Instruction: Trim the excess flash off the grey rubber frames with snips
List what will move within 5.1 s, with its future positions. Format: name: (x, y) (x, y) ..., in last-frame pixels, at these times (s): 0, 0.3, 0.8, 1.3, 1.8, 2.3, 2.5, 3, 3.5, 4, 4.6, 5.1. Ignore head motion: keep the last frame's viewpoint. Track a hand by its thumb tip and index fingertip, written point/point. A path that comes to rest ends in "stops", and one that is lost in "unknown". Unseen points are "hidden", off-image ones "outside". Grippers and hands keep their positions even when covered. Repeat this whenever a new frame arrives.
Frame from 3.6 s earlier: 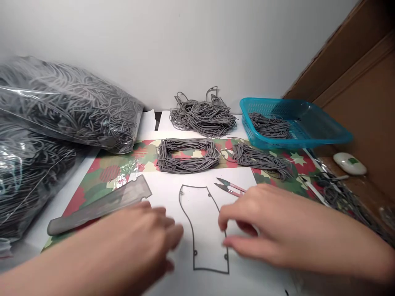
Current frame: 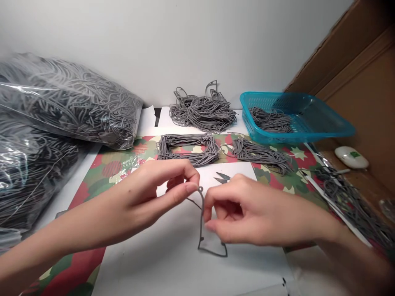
grey rubber frame: (207, 222) (187, 202) (179, 139) (189, 143) (188, 145) (189, 147) (189, 148) (189, 147) hidden hidden hidden hidden
right hand: (211, 229)/(213, 233) (186, 260)/(179, 238) (210, 156)/(207, 166) (218, 137)/(214, 135) (214, 148)/(209, 135) (220, 156)/(213, 155) (225, 151)/(212, 153) (225, 150)/(207, 138) (216, 147)/(204, 137) (240, 134)/(240, 138) (254, 107)/(254, 125) unknown

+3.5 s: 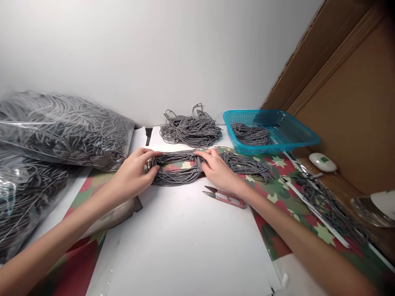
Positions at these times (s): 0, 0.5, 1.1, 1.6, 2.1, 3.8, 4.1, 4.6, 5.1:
grey rubber frame: hidden hidden (235, 150) hidden (201, 229) (200, 241) (197, 240) (201, 231) (201, 232)
left hand: (162, 166)/(164, 157) (159, 161)/(159, 153) (165, 170)/(167, 161) (184, 244)/(190, 211) (160, 229)/(168, 221) unknown
right hand: (204, 162)/(192, 154) (225, 149)/(226, 152) (229, 128)/(231, 142) unknown

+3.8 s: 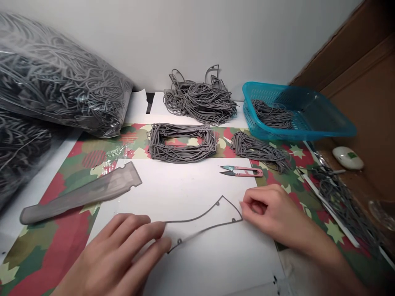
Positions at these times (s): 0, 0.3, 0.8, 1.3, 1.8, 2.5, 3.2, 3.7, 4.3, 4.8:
grey rubber frame: (202, 223) (201, 223) (206, 215) (205, 215) (206, 215) (206, 216) (207, 216) (206, 216) (204, 223) (215, 220)
right hand: (242, 204)/(256, 216) (230, 200)/(222, 198) (242, 184)/(238, 182) (243, 185)/(238, 182) (241, 186)/(236, 185) (248, 186)/(237, 181) (247, 188)/(238, 185) (240, 192)/(235, 194) (243, 188)/(240, 195) (278, 204)/(271, 200)

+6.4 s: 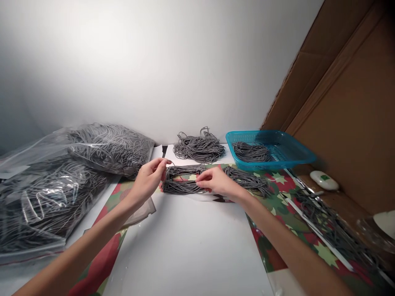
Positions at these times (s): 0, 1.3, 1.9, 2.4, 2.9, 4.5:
left hand: (170, 161)/(172, 166) (171, 171)/(172, 173) (170, 179)/(172, 173) (167, 168)/(169, 165) (170, 167)/(170, 162) (200, 195)/(204, 193)
right hand: (193, 183)/(194, 181) (198, 176)/(201, 170) (199, 176)/(201, 168) (227, 174)/(228, 172) (223, 177)/(225, 172) (209, 177)/(213, 183)

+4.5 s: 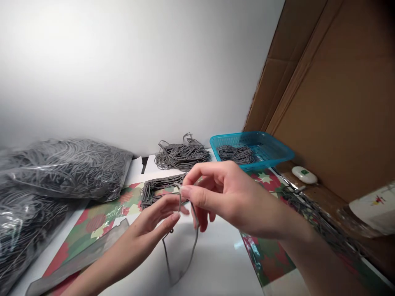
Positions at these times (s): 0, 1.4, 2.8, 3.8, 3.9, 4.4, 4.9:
grey rubber frame: (180, 234) (175, 263) (177, 259) (178, 253) stops
right hand: (177, 199)/(185, 204) (207, 231)/(205, 237) (211, 228)/(208, 227) (210, 244)/(211, 251) (210, 241)/(214, 251) (211, 229)/(210, 230) (212, 231)/(208, 231)

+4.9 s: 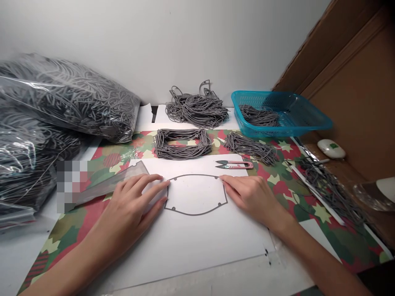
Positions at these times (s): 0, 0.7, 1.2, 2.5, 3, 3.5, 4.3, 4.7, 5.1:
grey rubber frame: (196, 194) (196, 194) (195, 195) (194, 195) (194, 195) (193, 196) (192, 199) (189, 205) (186, 205)
left hand: (162, 199)/(169, 185) (161, 198)/(168, 184) (163, 199)/(168, 183) (161, 199)/(168, 183) (185, 204)/(196, 192) (202, 210)/(208, 219) (190, 216)/(183, 230) (191, 226)/(177, 244) (189, 229)/(181, 242)
right hand: (227, 183)/(221, 182) (229, 183)/(223, 186) (228, 189)/(224, 193) (225, 200)/(223, 205) (221, 201)/(216, 206) (218, 213)/(213, 218) (238, 178)/(233, 177) (237, 171)/(232, 167) (235, 171)/(236, 174)

